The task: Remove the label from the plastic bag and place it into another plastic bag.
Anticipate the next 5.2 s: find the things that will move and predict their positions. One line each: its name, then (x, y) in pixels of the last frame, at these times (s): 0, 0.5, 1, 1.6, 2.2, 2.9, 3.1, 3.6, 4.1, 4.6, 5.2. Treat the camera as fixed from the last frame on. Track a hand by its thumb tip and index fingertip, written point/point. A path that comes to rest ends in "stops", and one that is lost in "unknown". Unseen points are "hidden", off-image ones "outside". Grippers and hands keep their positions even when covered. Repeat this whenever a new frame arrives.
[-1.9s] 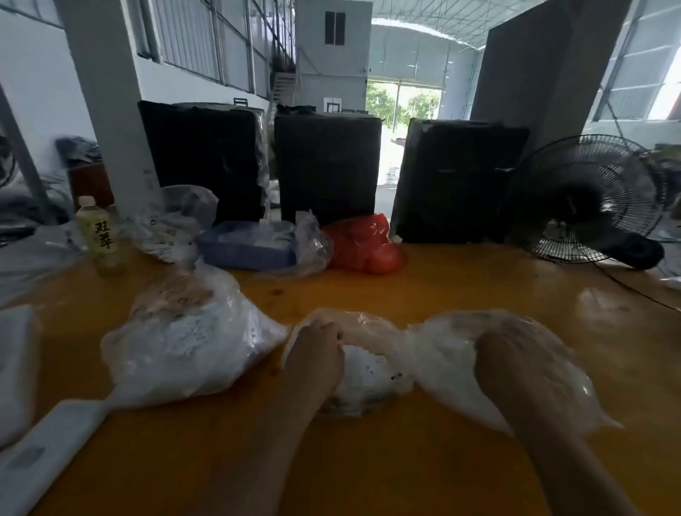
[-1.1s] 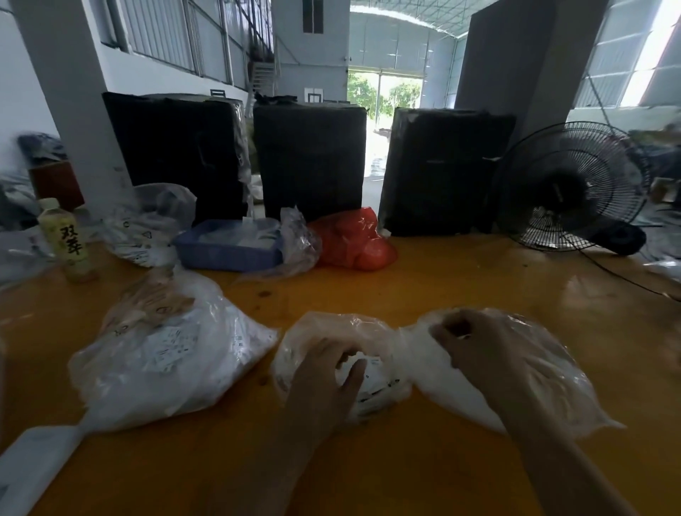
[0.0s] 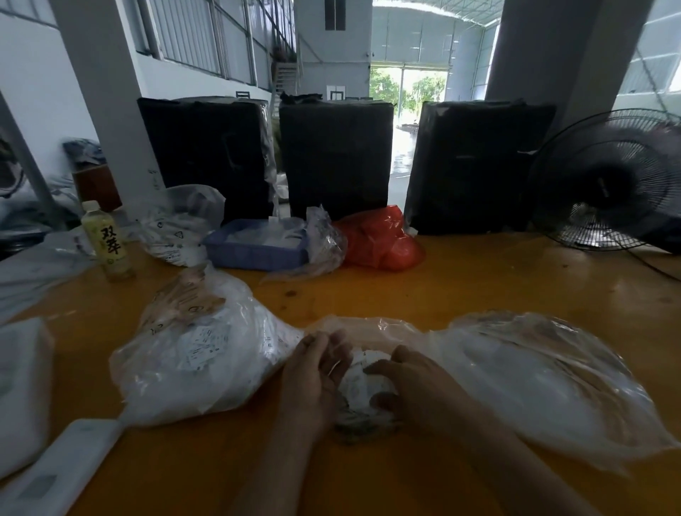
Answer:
white printed label: hidden hidden hidden hidden hidden (380, 348) (376, 343) (385, 350) (376, 362) (360, 361) (349, 356)
small clear plastic sleeve: (340, 360) (340, 362) (345, 358) (355, 352) (340, 356) (345, 357) (350, 356) (354, 362) (354, 365) (357, 363) (349, 356)
left hand: (326, 334)/(332, 334) (329, 335)/(336, 335) (342, 337)/(348, 335) (356, 346)/(354, 333) (337, 348)/(337, 343) (339, 348)/(342, 345) (344, 351)/(346, 344) (352, 352)/(352, 347) (353, 353)/(352, 347) (355, 353)/(356, 348) (357, 351)/(352, 338)

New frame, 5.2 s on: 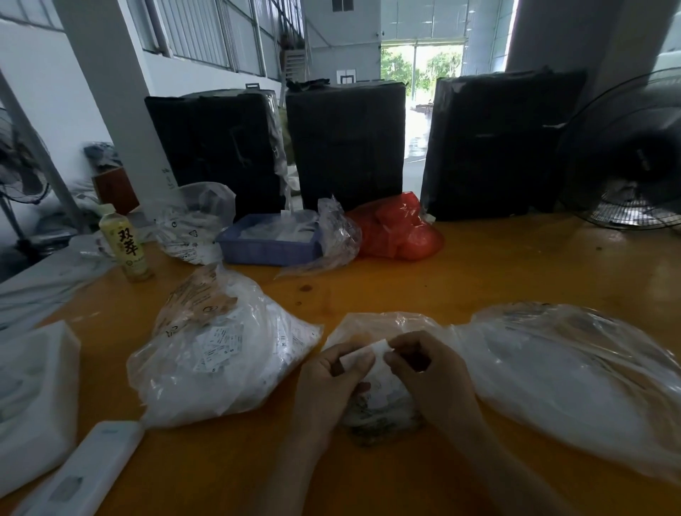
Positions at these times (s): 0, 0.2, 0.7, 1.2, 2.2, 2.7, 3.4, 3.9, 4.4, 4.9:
white printed label: (365, 355) (336, 320) hidden hidden hidden hidden hidden hidden hidden hidden
small clear plastic sleeve: (365, 355) (336, 320) hidden hidden hidden hidden hidden hidden hidden hidden
small clear plastic sleeve: hidden hidden hidden hidden (380, 362) (359, 366) (368, 368) (377, 361) (373, 362) (364, 360)
left hand: (373, 350)/(367, 337) (333, 326)/(334, 307) (227, 323)/(230, 327) (364, 333)/(368, 330) (366, 349)/(374, 350) (354, 346)/(351, 345) (382, 367)/(387, 370) (380, 359)/(376, 354) (365, 353)/(365, 345) (355, 347)/(356, 343)
right hand: (387, 355)/(391, 342) (407, 335)/(412, 324) (435, 321)/(436, 313) (536, 362)/(532, 381) (392, 339)/(388, 347) unknown

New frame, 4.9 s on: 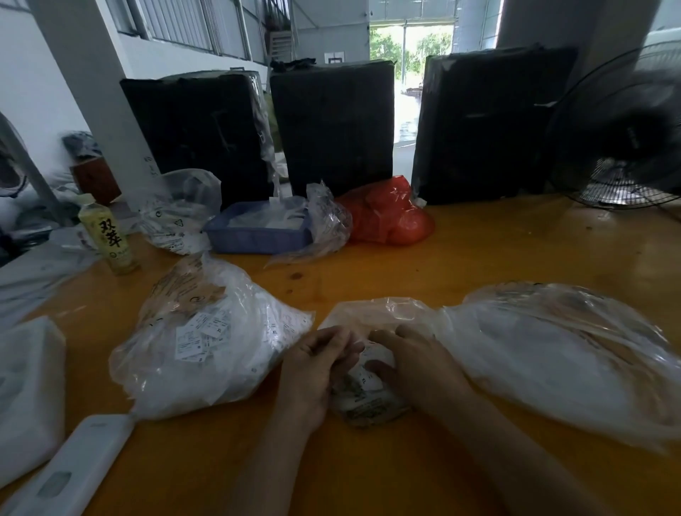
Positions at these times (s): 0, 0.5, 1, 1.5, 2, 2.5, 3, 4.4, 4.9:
white printed label: hidden (380, 333) (399, 324) (385, 340) (378, 343) (367, 352) (368, 338) hidden hidden
small clear plastic sleeve: (355, 345) (359, 344) (370, 349) (374, 350) (372, 351) (367, 352) (368, 338) hidden hidden
small clear plastic sleeve: hidden hidden hidden hidden hidden hidden hidden (400, 321) (377, 349)
left hand: (346, 332)/(348, 328) (347, 330)/(353, 328) (363, 336)/(366, 332) (373, 344)/(374, 336) (366, 340)/(369, 331) (365, 335)/(365, 327) (360, 335)/(354, 317) (378, 320)/(382, 322) (372, 339)/(373, 337)
right hand: (367, 356)/(365, 331) (385, 335)/(383, 322) (403, 321)/(396, 312) (394, 333)/(386, 324) (388, 330)/(397, 308) (375, 338)/(376, 333) (395, 325)/(400, 312) (409, 304)/(410, 324) (385, 336)/(384, 343)

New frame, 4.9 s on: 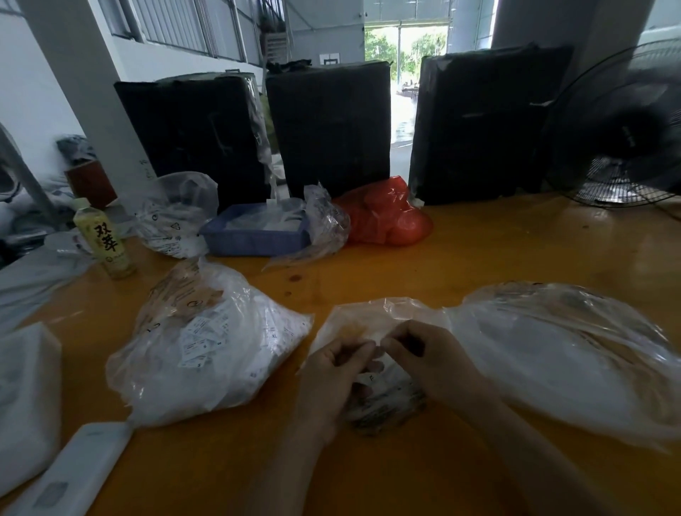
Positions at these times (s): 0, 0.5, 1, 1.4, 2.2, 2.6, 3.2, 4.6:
white printed label: hidden hidden (401, 320) (401, 319) (389, 334) (384, 335) (373, 352) hidden
left hand: (372, 342)/(373, 340) (361, 345)/(356, 333) (359, 339)/(359, 331) (367, 341)/(374, 336) (369, 341)/(375, 338) (369, 341)/(371, 334) (372, 342)/(372, 330) (207, 310)/(213, 298)
right hand: (385, 339)/(385, 346) (380, 362)/(373, 347) (405, 328)/(408, 311) (406, 321)/(408, 311) (398, 332)/(398, 326) (395, 332)/(400, 316) (385, 345)/(383, 334) (527, 333)/(523, 353)

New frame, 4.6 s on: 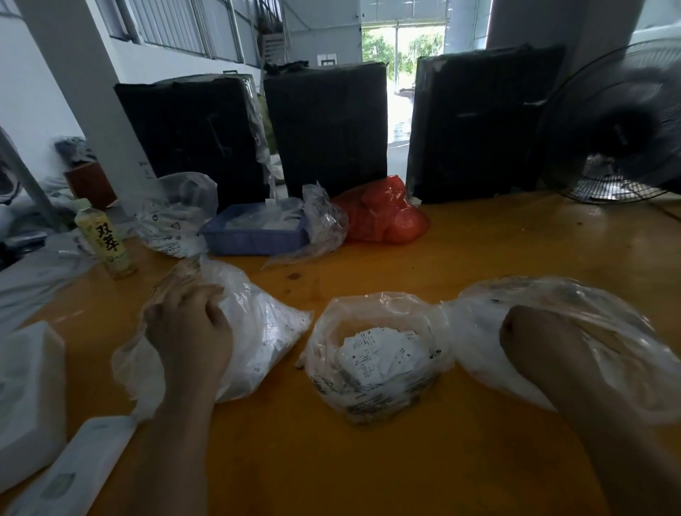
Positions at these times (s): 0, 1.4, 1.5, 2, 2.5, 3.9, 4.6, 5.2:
small clear plastic sleeve: hidden (372, 341) (369, 341) (366, 345) (352, 341) (370, 342) stops
left hand: (208, 306)/(214, 294) (363, 330)/(364, 330) (362, 331)/(362, 330) (363, 328)/(366, 329) (349, 328)/(354, 322) (371, 337)/(369, 329) (370, 340)/(372, 327) (365, 328)/(370, 322)
right hand: (520, 325)/(516, 344) (380, 325)/(383, 327) (376, 329)/(379, 321) (372, 330)/(377, 342) (364, 361)/(366, 334) (393, 320)/(384, 308) (394, 328)/(382, 318) (390, 321)/(399, 302)

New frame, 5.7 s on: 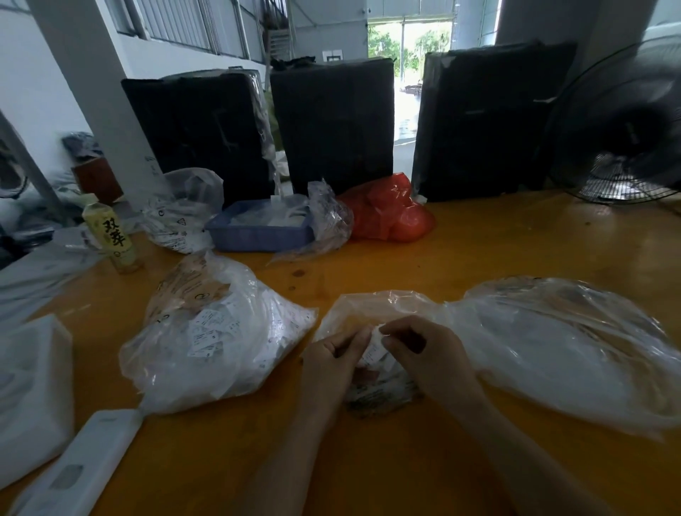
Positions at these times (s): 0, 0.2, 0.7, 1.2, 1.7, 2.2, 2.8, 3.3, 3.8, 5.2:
white printed label: (373, 345) (377, 333) (217, 312) hidden hidden hidden hidden hidden hidden hidden
white printed label: hidden hidden hidden hidden hidden hidden hidden hidden (405, 313) (390, 333)
small clear plastic sleeve: (373, 345) (377, 333) (217, 312) hidden hidden hidden hidden hidden hidden hidden
small clear plastic sleeve: hidden hidden hidden hidden (387, 318) (378, 337) (368, 331) (355, 337) (368, 337) (383, 344)
left hand: (370, 326)/(371, 318) (371, 328)/(371, 313) (207, 311)/(203, 303) (221, 302)/(217, 291) (380, 303)/(393, 312) (372, 329)/(374, 328) (361, 322)/(362, 317) (358, 325)/(357, 324) (371, 326)/(369, 325) (391, 342)/(384, 330)
right hand: (385, 336)/(382, 327) (403, 318)/(403, 309) (538, 343)/(528, 354) (509, 312)/(510, 339) (393, 300)/(380, 302) (383, 321)/(384, 332) (381, 310)/(375, 327) (376, 344)/(374, 335) (408, 317)/(416, 301) (401, 323)/(391, 315)

